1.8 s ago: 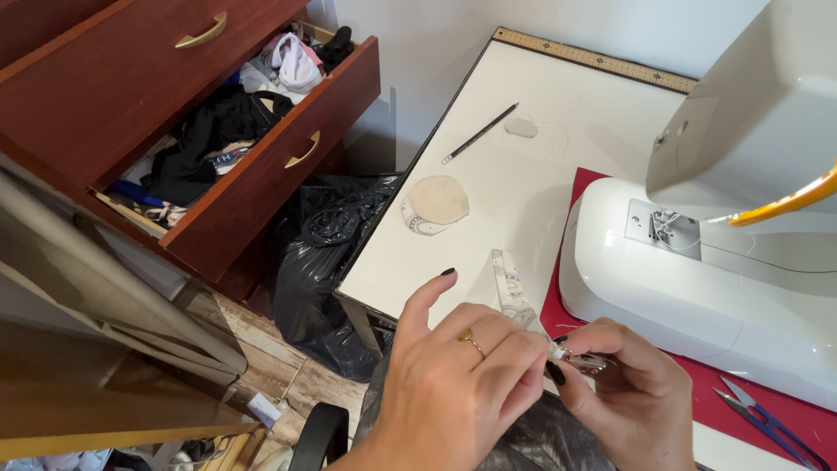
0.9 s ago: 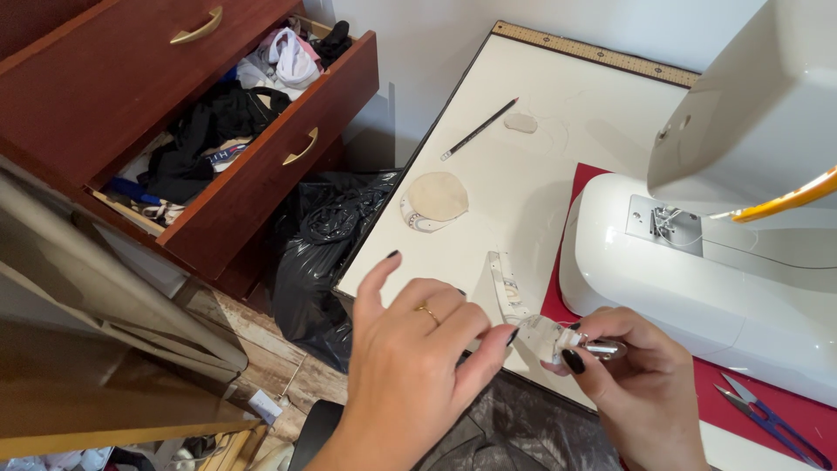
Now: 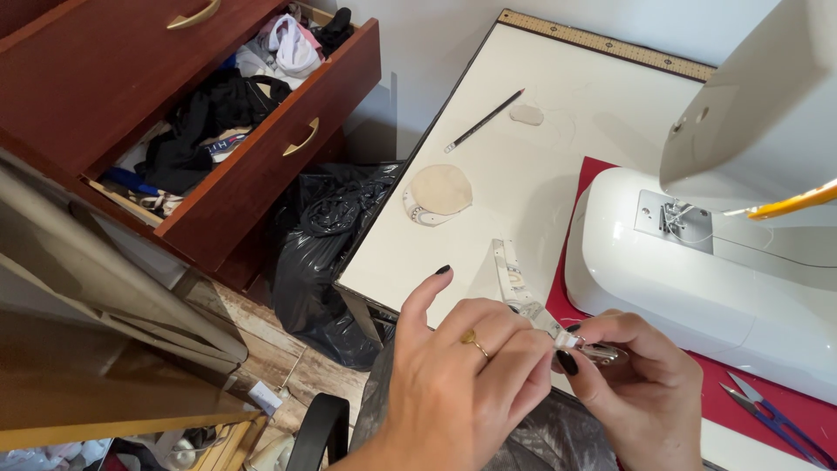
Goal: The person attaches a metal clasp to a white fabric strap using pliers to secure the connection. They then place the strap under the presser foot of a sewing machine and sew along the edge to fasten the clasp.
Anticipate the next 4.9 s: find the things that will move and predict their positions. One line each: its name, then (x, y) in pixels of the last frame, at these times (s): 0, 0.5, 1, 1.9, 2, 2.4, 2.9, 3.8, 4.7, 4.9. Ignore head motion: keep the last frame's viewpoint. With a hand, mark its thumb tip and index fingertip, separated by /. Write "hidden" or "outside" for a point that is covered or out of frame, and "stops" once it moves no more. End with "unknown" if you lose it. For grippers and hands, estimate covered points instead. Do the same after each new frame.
white patterned fabric strap with metal clasp: (534, 314) (535, 321) (535, 316) (547, 326) (547, 326) (547, 324) (545, 324) (566, 348) (563, 325) (563, 326)
left hand: (533, 336)/(531, 358) (536, 346)/(537, 363) (536, 346)/(535, 358) (519, 340)/(525, 358) (518, 342)/(526, 359) (531, 346)/(533, 367) (528, 342)/(527, 361) (554, 334)/(563, 330) (548, 325)/(544, 325) (548, 328)/(548, 329)
right hand: (570, 355)/(579, 342) (571, 349)/(580, 339) (566, 350)/(575, 343) (573, 356)/(580, 346) (569, 351)/(579, 347) (570, 362)/(583, 348) (568, 358)/(582, 346) (587, 327)/(586, 295) (588, 315)/(589, 325) (596, 306)/(592, 331)

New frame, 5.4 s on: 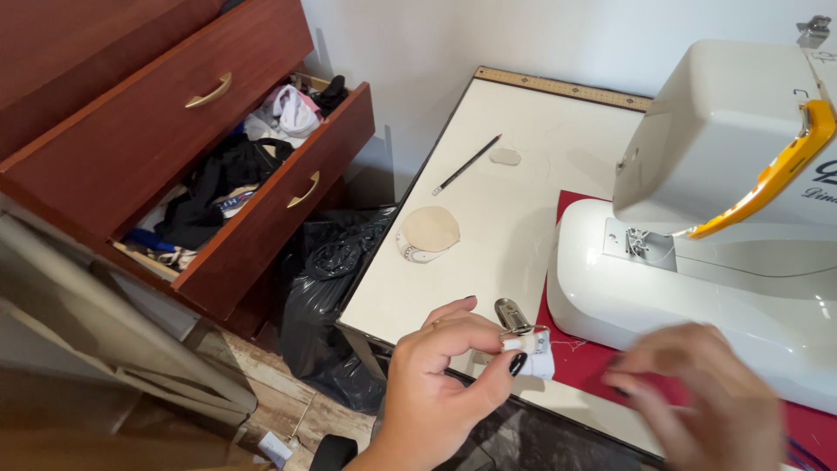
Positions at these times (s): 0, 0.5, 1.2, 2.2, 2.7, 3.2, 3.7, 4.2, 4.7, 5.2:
white patterned fabric strap with metal clasp: (535, 356) (551, 373) (575, 406) (580, 406) (582, 412) (592, 403) (586, 400) (571, 390) (584, 388) (573, 386)
blue thread snips: (804, 453) (766, 422) (676, 411) (672, 409) (683, 420) (704, 446) (693, 431) (694, 383) (672, 463) (739, 416)
left hand: (514, 353)/(509, 361) (533, 368)/(528, 359) (559, 397)/(550, 398) (566, 397)/(552, 395) (565, 406)/(555, 398) (575, 396)/(571, 395) (561, 396)/(559, 399) (548, 383)/(551, 381) (563, 389)/(563, 396) (551, 381)/(551, 380)
right hand: (606, 376)/(617, 367) (780, 442)/(784, 417) (687, 434)/(654, 403) (752, 422)/(657, 406) (685, 418)/(655, 432) (606, 432)/(630, 397) (640, 390)/(629, 413) (648, 372)/(643, 348) (612, 382)/(599, 401) (703, 357)/(689, 377)

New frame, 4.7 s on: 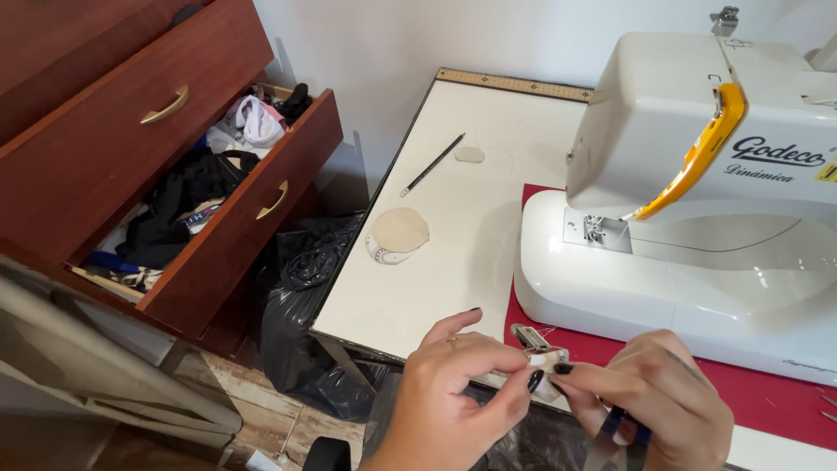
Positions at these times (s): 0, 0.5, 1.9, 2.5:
blue thread snips: (623, 429) (692, 382) (644, 424) (610, 431)
left hand: (528, 372)/(527, 379) (516, 365)/(515, 364) (524, 369)/(523, 371) (526, 368)/(524, 370)
right hand: (571, 361)/(559, 379) (658, 330)/(647, 350) (623, 361)/(588, 376) (592, 360)/(580, 376)

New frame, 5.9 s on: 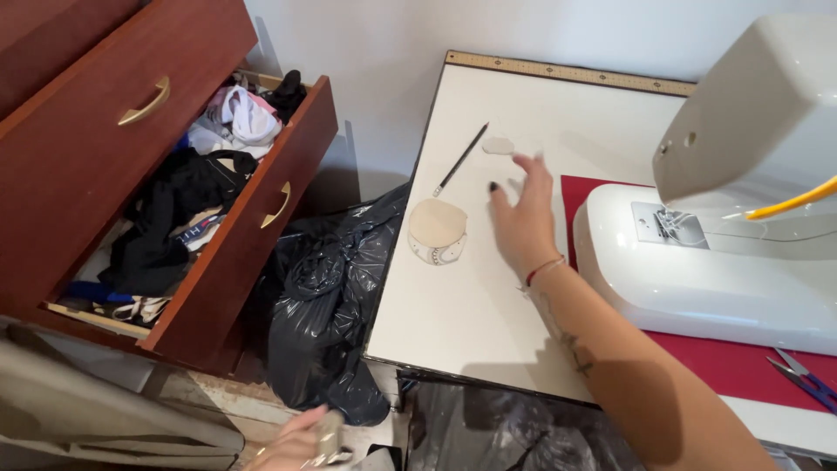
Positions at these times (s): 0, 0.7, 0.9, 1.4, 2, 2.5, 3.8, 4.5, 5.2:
white patterned fabric strap with metal clasp: (324, 445) (574, 405) (596, 407) (643, 399) (665, 399) (697, 396) (715, 423) (700, 409) (707, 425)
left hand: (334, 429)/(351, 451) (559, 403)/(566, 398) (577, 401)/(592, 390) (644, 387)/(644, 388) (671, 395)/(677, 389) (687, 392)/(696, 386) (701, 406)/(717, 399) (712, 402)/(698, 397) (707, 405)/(703, 401)
right hand: (498, 187)/(511, 158) (580, 394)/(553, 360) (613, 385)/(588, 360) (661, 392)/(650, 375) (686, 394)/(690, 372) (729, 389)/(693, 376) (755, 379)/(737, 384) (732, 360)/(710, 380) (730, 386)/(724, 386)

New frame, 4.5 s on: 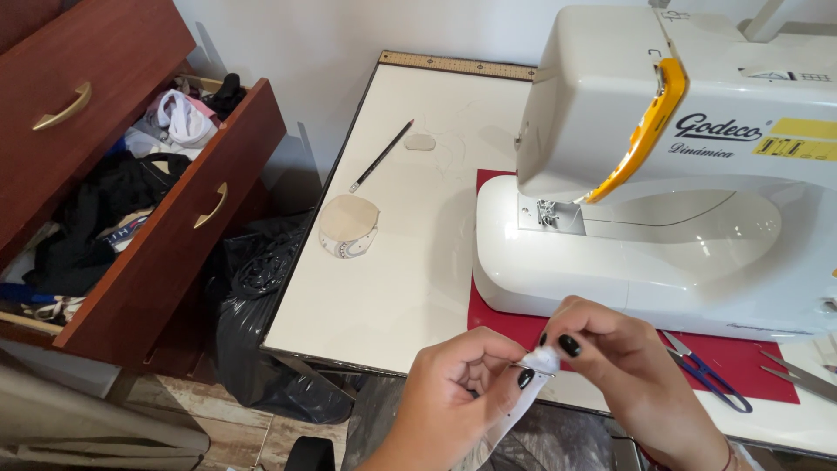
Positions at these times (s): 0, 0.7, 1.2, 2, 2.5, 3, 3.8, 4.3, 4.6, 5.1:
white patterned fabric strap with metal clasp: (530, 383) (527, 397) (527, 399) (532, 387) (523, 357) (514, 385) (509, 380) (514, 373) (517, 386) (512, 372)
left hand: (533, 375)/(531, 372) (530, 378)/(531, 375) (526, 377)/(532, 369) (535, 371)/(535, 336) (528, 348)/(514, 326) (512, 356)/(514, 316) (507, 360)/(498, 295) (529, 380)/(515, 307) (528, 373)/(512, 297) (528, 366)/(522, 299)
right hand: (562, 335)/(548, 356) (550, 359)/(543, 359) (549, 359)/(547, 361) (552, 358)/(558, 359) (539, 352)/(539, 357) (542, 363)/(529, 362) (586, 391)/(600, 337) (533, 363)/(529, 349) (573, 325)/(541, 282) (554, 333)/(522, 336)

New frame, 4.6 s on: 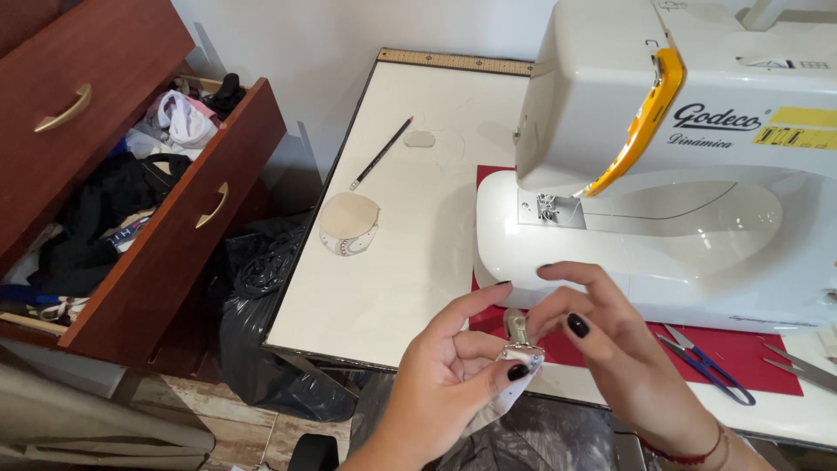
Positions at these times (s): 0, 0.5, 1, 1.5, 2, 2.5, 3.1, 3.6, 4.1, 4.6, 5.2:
white patterned fabric strap with metal clasp: (515, 381) (510, 367) (519, 340) (509, 265) (467, 252) (468, 251) (469, 242) (472, 242) (470, 244) (467, 244) (420, 247)
left hand: (525, 367)/(509, 293) (525, 361)/(519, 294) (534, 346)/(553, 264) (459, 272)/(469, 274) (552, 306)/(549, 262) (554, 299)/(551, 257) (555, 289)/(550, 256) (557, 293)/(553, 253) (563, 297)/(553, 254) (558, 295)/(552, 256) (509, 238)/(519, 257)
right hand: (569, 319)/(538, 277) (551, 327)/(520, 331) (551, 330)/(546, 338) (579, 256)/(580, 265) (567, 253)/(567, 252) (567, 252)/(572, 246) (584, 264)/(570, 250) (583, 264)/(567, 250) (584, 267)/(565, 246) (583, 260)/(576, 258) (586, 259)/(572, 259)

